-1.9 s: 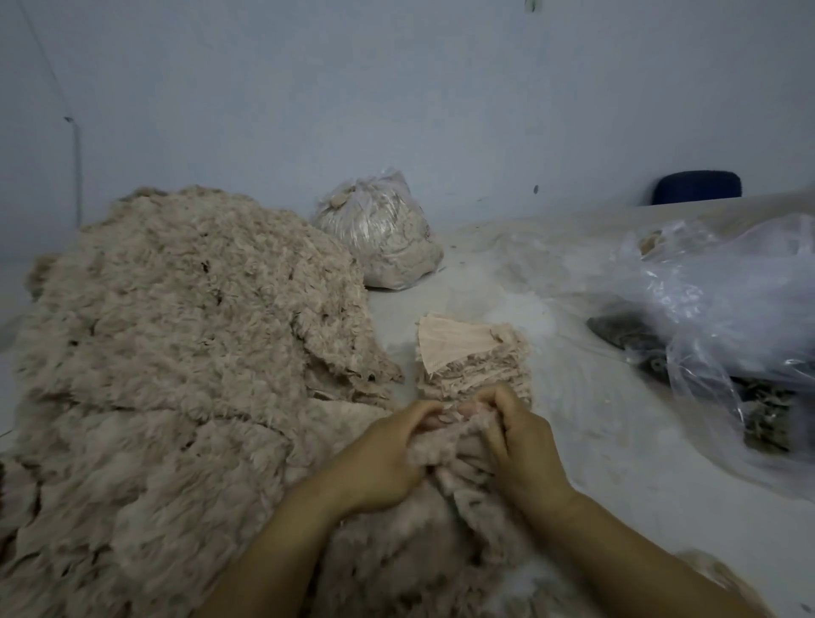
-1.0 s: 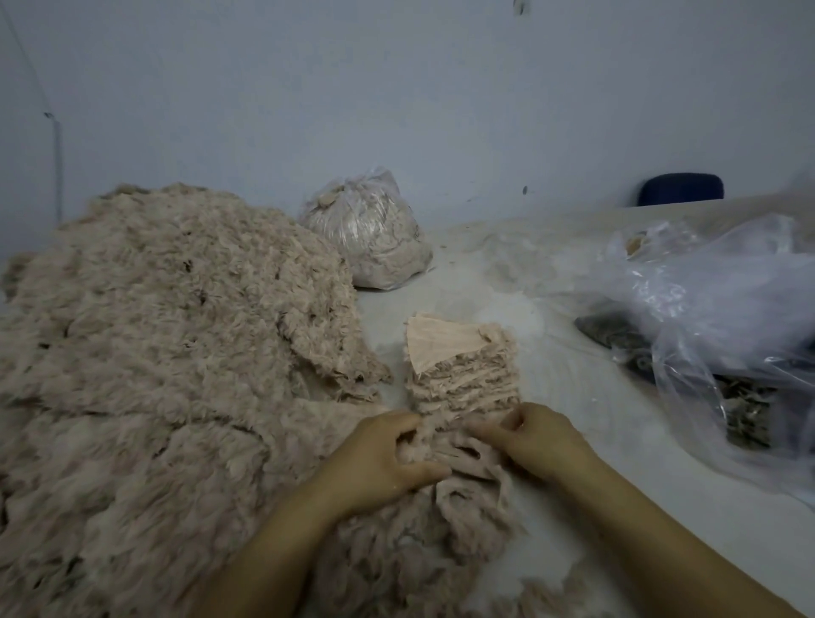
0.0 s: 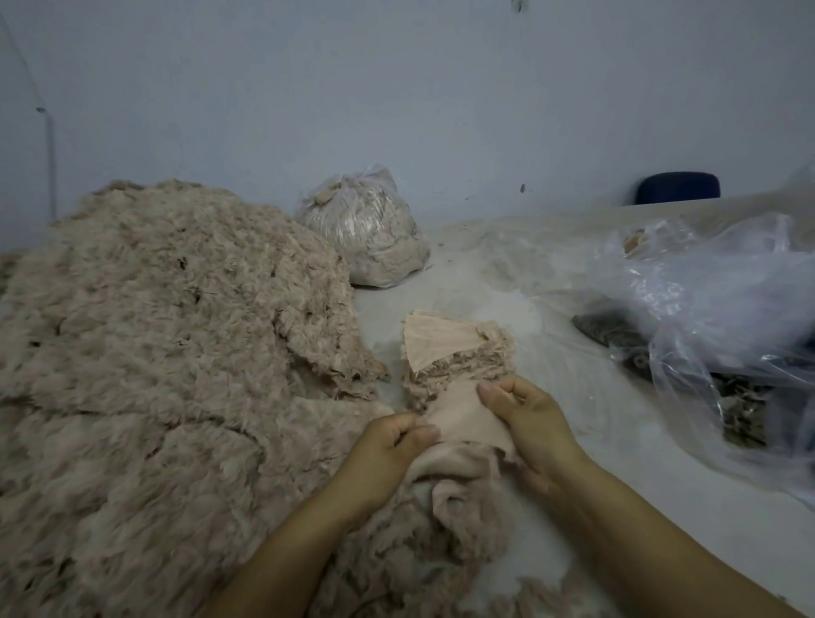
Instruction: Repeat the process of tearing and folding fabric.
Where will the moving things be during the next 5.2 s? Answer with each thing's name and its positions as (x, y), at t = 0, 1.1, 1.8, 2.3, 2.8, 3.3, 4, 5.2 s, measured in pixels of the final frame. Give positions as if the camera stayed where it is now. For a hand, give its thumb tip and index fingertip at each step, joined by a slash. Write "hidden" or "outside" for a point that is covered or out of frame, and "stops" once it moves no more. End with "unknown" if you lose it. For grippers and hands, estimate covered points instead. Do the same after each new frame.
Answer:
beige cut fur fabric piece: (463, 417) (423, 422) (442, 340) (434, 339) stops
tattered beige fur fabric sheet: (420, 529) (420, 529) (420, 529) (420, 529) (417, 524) (422, 504) (392, 518) (299, 568)
left hand: (439, 423)/(434, 451) (412, 346)/(414, 367) (404, 277)/(403, 290) (379, 329)/(378, 352) (407, 416)/(424, 425) (375, 389)/(404, 395) (365, 381)/(387, 388) (370, 441)/(366, 417)
right hand: (474, 389)/(478, 399) (475, 384)/(479, 356) (471, 294)/(476, 322) (500, 324)/(503, 368) (461, 417)/(474, 438) (453, 412)/(436, 419) (473, 424)/(480, 440) (383, 433)/(382, 427)

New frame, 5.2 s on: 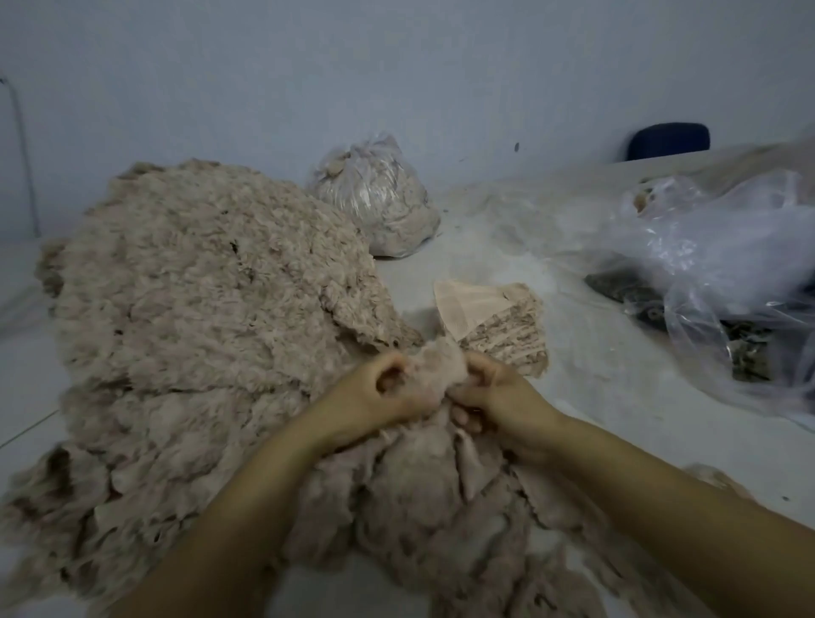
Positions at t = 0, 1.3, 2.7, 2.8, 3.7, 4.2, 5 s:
beige cut fur fabric piece: (436, 372) (474, 382) (479, 374) (495, 356) (483, 294) stops
beige cut fur fabric piece: hidden hidden hidden hidden hidden (486, 392) (516, 374)
tattered beige fur fabric sheet: (420, 497) (476, 464) (479, 450) (479, 450) (447, 459) (445, 451) (461, 453)
left hand: (444, 396)/(430, 376) (469, 315)/(486, 358) (489, 317)/(472, 306) (501, 330)/(466, 315) (477, 425)/(474, 406) (482, 367)/(468, 375) (481, 375)/(471, 370)
right hand: (441, 390)/(442, 385) (494, 374)/(506, 362) (471, 354)/(481, 352) (482, 319)/(488, 333) (458, 402)/(472, 405) (474, 372)/(465, 374) (524, 330)/(506, 332)

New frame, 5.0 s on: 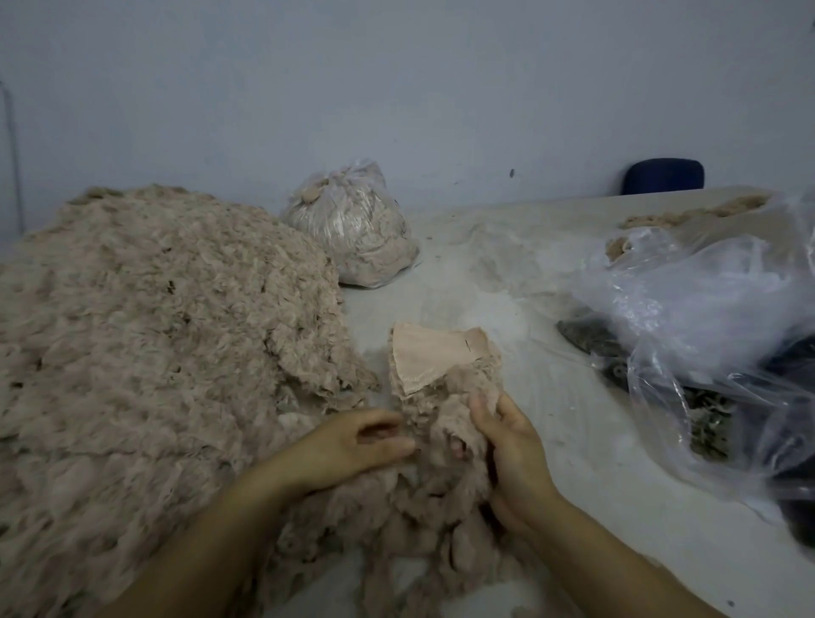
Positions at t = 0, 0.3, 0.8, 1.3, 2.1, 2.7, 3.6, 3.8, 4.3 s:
beige cut fur fabric piece: (452, 446) (430, 434) (452, 421) (405, 442) (411, 427) (434, 347) (434, 362) stops
tattered beige fur fabric sheet: (395, 522) (412, 532) (413, 526) (420, 518) (420, 518) (420, 518) (420, 518) (420, 518) (384, 540)
left hand: (417, 443)/(414, 431) (410, 425)/(424, 410) (375, 418)/(374, 442) (393, 413)/(408, 411) (402, 396)/(411, 388) (389, 307)/(379, 321) (407, 364)/(394, 346) (403, 338)/(381, 331) (355, 528)/(375, 485)
right hand: (466, 397)/(451, 394) (448, 416)/(436, 398) (482, 387)/(492, 383) (431, 432)/(431, 427) (440, 384)/(453, 408) (485, 321)/(492, 324) (427, 385)/(425, 358) (417, 369)/(422, 343) (422, 481)/(411, 481)

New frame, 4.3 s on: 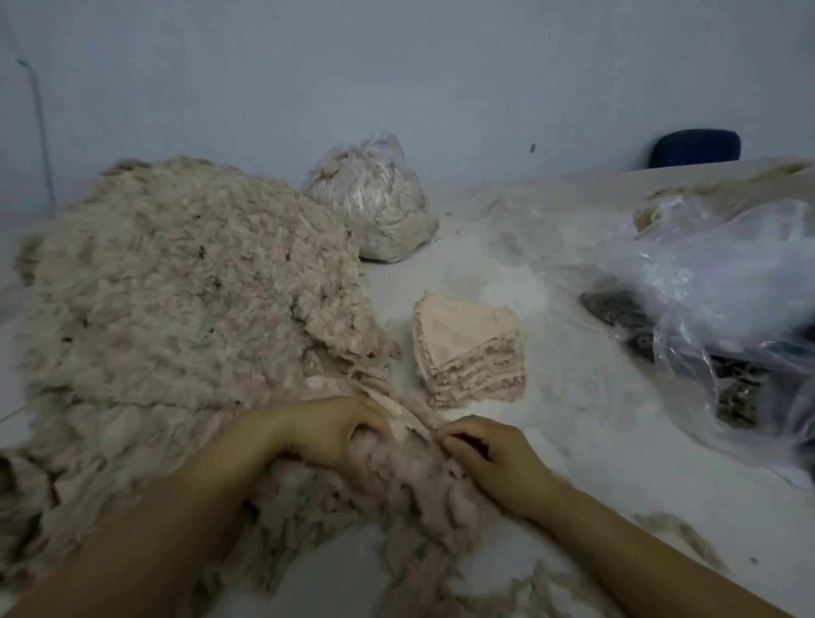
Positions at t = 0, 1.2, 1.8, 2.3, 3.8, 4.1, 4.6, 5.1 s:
beige cut fur fabric piece: hidden hidden (414, 436) (406, 423) (368, 413) (408, 445) (419, 413) (432, 442)
tattered beige fur fabric sheet: (407, 497) (384, 518) (383, 522) (395, 533) (377, 526) (404, 534) (402, 535) (397, 548)
left hand: (381, 482)/(399, 444) (387, 469)/(346, 514) (412, 437)/(406, 435) (383, 350)/(390, 370) (392, 384)/(404, 395) (449, 394)/(455, 419) (420, 428)/(394, 418) (442, 400)/(443, 385)
right hand: (445, 441)/(434, 441) (410, 441)/(433, 445) (424, 392)/(443, 399) (441, 379)/(463, 413) (500, 421)/(513, 447) (426, 408)/(431, 425) (463, 383)/(484, 417) (459, 372)/(400, 432)

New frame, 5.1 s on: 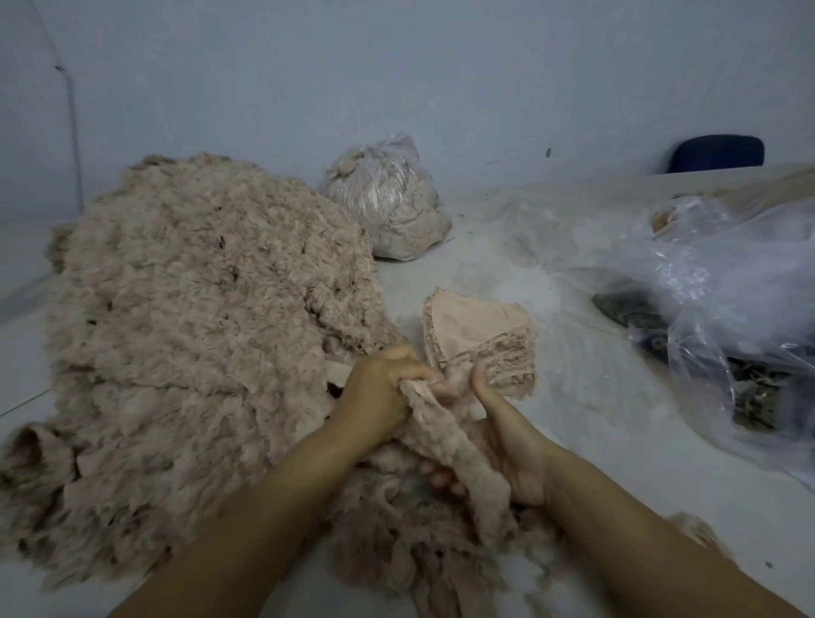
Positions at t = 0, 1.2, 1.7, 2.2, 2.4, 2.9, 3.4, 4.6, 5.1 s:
beige cut fur fabric piece: (439, 433) (489, 369) (506, 398) (475, 396) (468, 410) (460, 392) (466, 300) (469, 310) (469, 310)
beige cut fur fabric piece: hidden hidden hidden hidden hidden hidden hidden (432, 396) (461, 403)
tattered beige fur fabric sheet: (401, 529) (418, 531) (449, 525) (449, 525) (449, 525) (449, 525) (449, 525) (420, 488) (429, 505)
left hand: (450, 392)/(452, 377) (461, 359)/(471, 385) (418, 369)/(409, 397) (453, 363)/(458, 365) (453, 353)/(460, 369) (443, 331)/(484, 356) (429, 255)/(424, 292) (419, 380)/(389, 399) (349, 419)/(355, 429)
right hand: (468, 365)/(408, 423) (523, 324)/(481, 317) (538, 333)/(525, 346) (507, 348)/(499, 348) (483, 361)/(485, 371) (464, 329)/(469, 336) (501, 259)/(499, 280) (449, 377)/(458, 406) (499, 385)/(488, 391)

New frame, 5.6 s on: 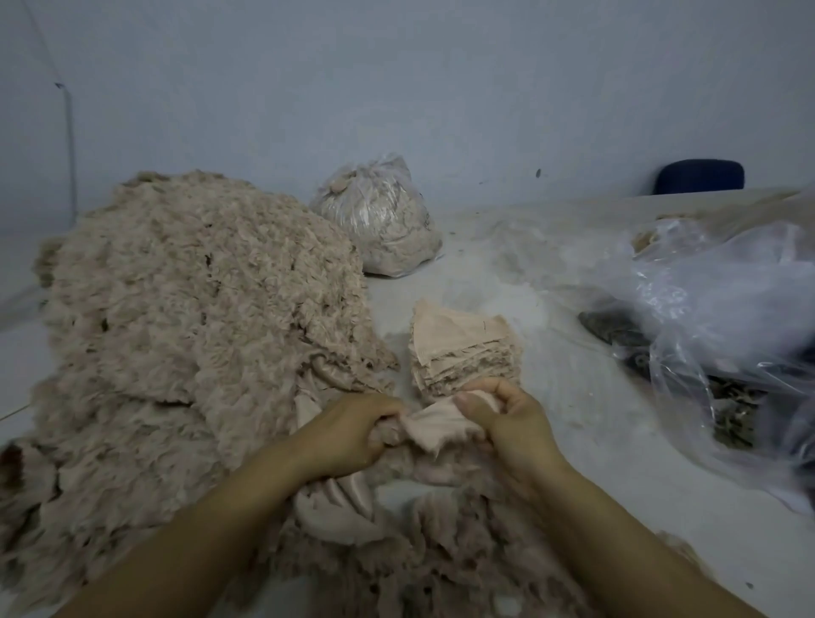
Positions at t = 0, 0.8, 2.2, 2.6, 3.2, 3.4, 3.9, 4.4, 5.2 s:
beige cut fur fabric piece: (446, 423) (468, 405) (452, 332) stops
beige cut fur fabric piece: hidden hidden (449, 433) (483, 424) (473, 417) (453, 404) (468, 419) (483, 411) (446, 458)
tattered beige fur fabric sheet: (414, 542) (441, 545) stops
left hand: (391, 439)/(400, 444) (466, 349)/(465, 358) (418, 396)/(406, 415) (459, 426)/(464, 417) (462, 377)/(482, 408) (430, 367)/(434, 364) (419, 387)/(434, 381) (420, 392)/(435, 388) (470, 376)/(463, 398)
right hand: (452, 399)/(458, 396) (474, 351)/(466, 354) (456, 388)/(468, 406) (488, 376)/(474, 378) (466, 424)/(468, 393) (498, 438)/(518, 442) (473, 387)/(457, 394) (516, 365)/(512, 379) (508, 347)/(521, 379)

